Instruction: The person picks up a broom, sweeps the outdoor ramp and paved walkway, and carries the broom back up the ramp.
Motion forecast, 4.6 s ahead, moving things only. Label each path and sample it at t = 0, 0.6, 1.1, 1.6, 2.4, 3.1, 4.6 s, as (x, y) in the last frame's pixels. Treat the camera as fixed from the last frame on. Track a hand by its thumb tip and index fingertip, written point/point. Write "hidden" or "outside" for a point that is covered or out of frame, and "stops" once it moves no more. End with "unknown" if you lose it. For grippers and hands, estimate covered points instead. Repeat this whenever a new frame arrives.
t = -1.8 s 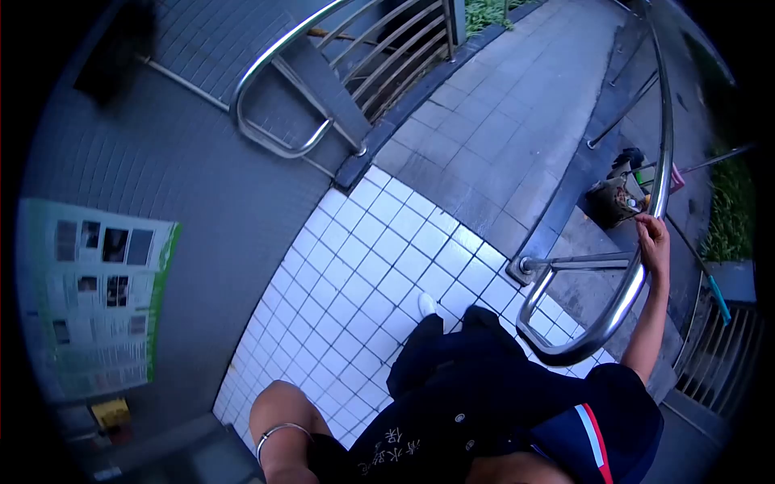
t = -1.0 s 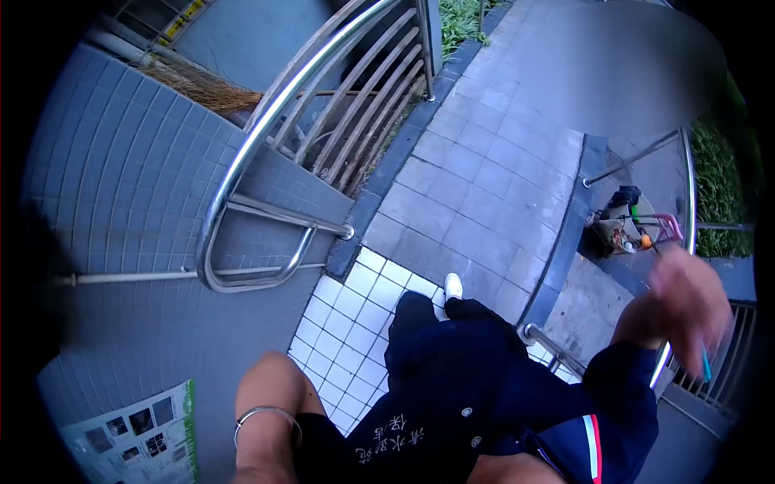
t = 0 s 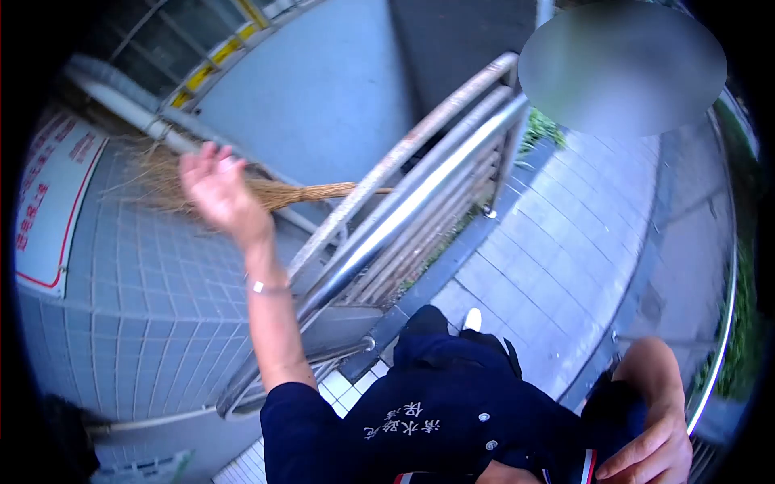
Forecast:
straw broom with bamboo handle: (309, 192) (333, 183) (383, 140) (544, 38) (560, 250) (520, 342) (629, 185)
left hand: (226, 170)/(194, 163) (298, 138)/(295, 142) unknown

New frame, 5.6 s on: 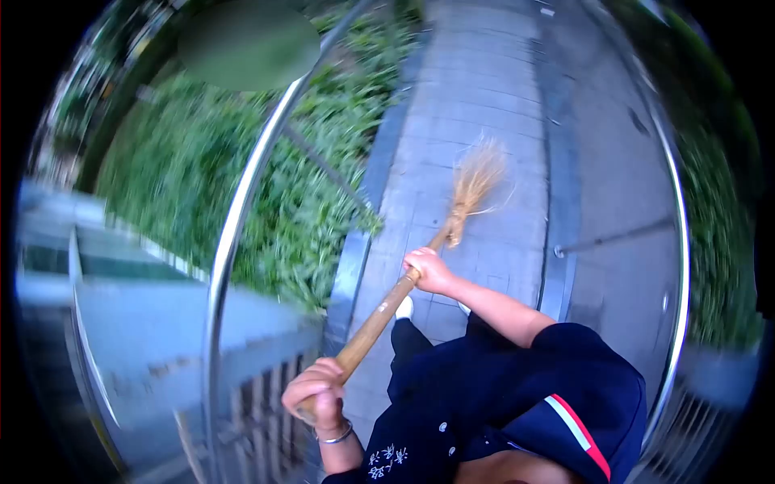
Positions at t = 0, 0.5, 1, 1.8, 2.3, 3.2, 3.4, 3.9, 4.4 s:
straw broom with bamboo handle: (421, 266) (445, 466) (442, 458) (452, 256) (379, 155) (479, 65) (475, 54) (446, 7) (438, 1)
right hand: (411, 275)/(411, 271) (462, 461)/(455, 466) (466, 450)/(463, 455) (456, 291)/(450, 295) (382, 207)/(372, 207) (452, 87)/(453, 82) (455, 90)/(459, 86) (434, 34)/(435, 31) (419, 26)/(422, 24)

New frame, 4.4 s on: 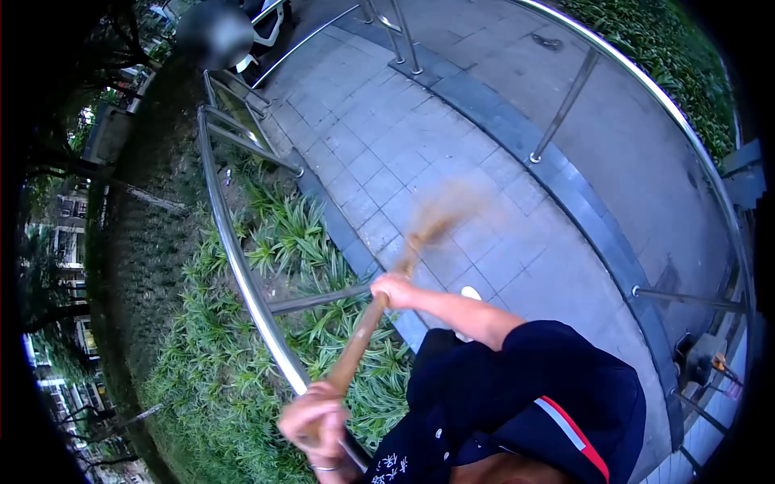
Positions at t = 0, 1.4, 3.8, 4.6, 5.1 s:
straw broom with bamboo handle: (392, 282) (293, 54) (291, 53) (262, 66) (248, 54)
left hand: (341, 413)/(338, 401) (204, 70)/(199, 67) outside (235, 43)/(229, 49) (219, 43)/(219, 45)
right hand: (382, 301)/(381, 295) (293, 98)/(289, 95) (325, 80)/(321, 81) (285, 85)/(282, 87) (260, 68)/(257, 69)

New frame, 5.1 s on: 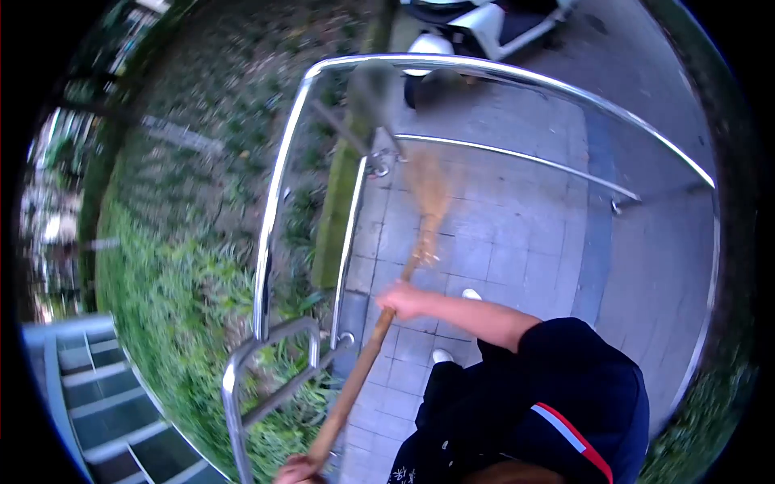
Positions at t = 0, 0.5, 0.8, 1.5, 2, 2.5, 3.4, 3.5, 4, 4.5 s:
straw broom with bamboo handle: (400, 288) (478, 298) (449, 340) (570, 327) (677, 305) (686, 367) (676, 447) (670, 456) outside outside
left hand: (301, 473)/(298, 469) (304, 360)/(300, 341) (282, 433)/(276, 415) (544, 299)/(556, 267) (700, 265)/(710, 230) (740, 289)/(740, 289) unknown
right hand: (396, 313)/(388, 310) (474, 302)/(471, 297) (424, 342)/(419, 337) (523, 295)/(529, 291) (640, 282)/(645, 280) (668, 340)/(672, 339) (669, 422)/(669, 424) (664, 434)/(665, 436) outside outside

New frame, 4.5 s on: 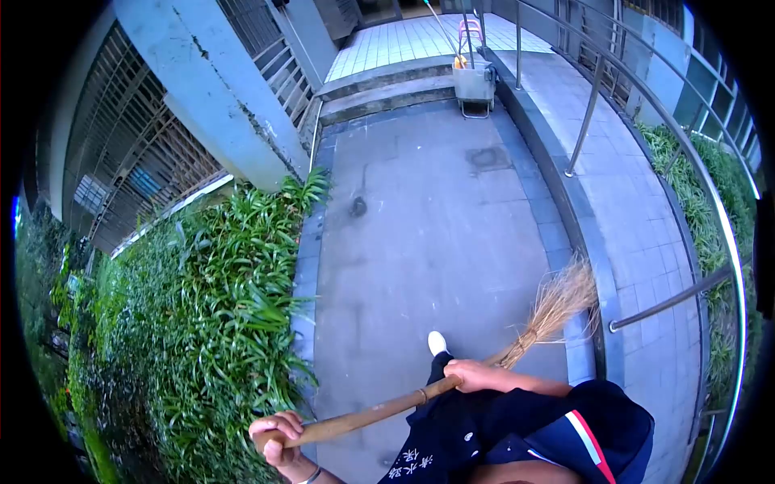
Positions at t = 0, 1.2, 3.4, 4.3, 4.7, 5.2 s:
straw broom with bamboo handle: (458, 378) (365, 73) (354, 56) (389, 59) (418, 67) (412, 72)
left hand: (272, 448)/(270, 424) (295, 69)/(293, 70) (368, 25)/(367, 23) (404, 16)/(401, 18) (444, 29)/(444, 31) (450, 49)/(450, 50)
right hand: (456, 384)/(453, 381) (365, 100)/(361, 98) (365, 73)/(363, 73) (403, 66)/(401, 65) (437, 87)/(435, 87) (419, 90)/(417, 89)

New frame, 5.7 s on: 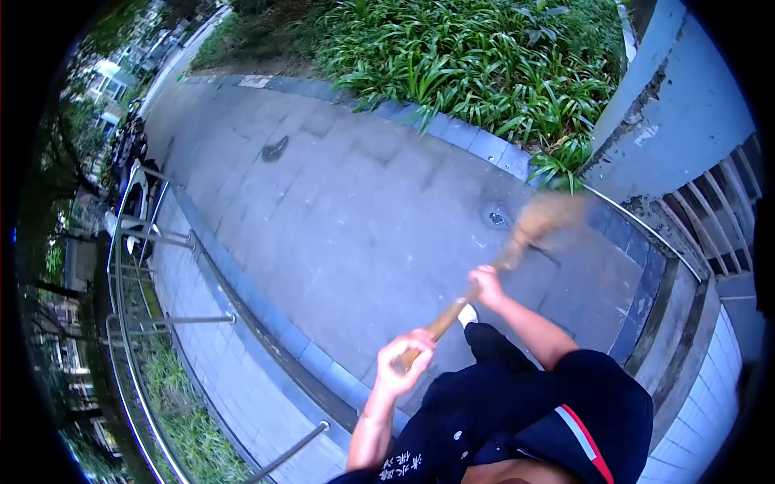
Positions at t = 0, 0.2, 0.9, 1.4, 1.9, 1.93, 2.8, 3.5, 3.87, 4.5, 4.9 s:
straw broom with bamboo handle: (478, 287) (385, 232) (332, 239) (204, 163) (285, 157) (278, 150) (215, 151) (204, 140) (197, 131) (202, 154) (205, 160)
left hand: (431, 353)/(429, 350) (389, 318)/(387, 308) (243, 227)/(249, 219) (142, 216)/(135, 204) (231, 148)/(235, 145) (225, 144)/(229, 140) (154, 168)/(156, 167) (158, 167)/(159, 168) (172, 133)/(171, 131) (195, 96)/(194, 103) (189, 102)/(185, 104)
right hand: (471, 288)/(473, 283) (388, 244)/(385, 239) (358, 257)/(357, 255) (220, 198)/(218, 194) (319, 179)/(319, 177) (310, 172)/(310, 169) (231, 174)/(230, 175) (222, 156)/(220, 155) (220, 140)/(218, 139) (229, 156)/(226, 157) (244, 166)/(242, 167)

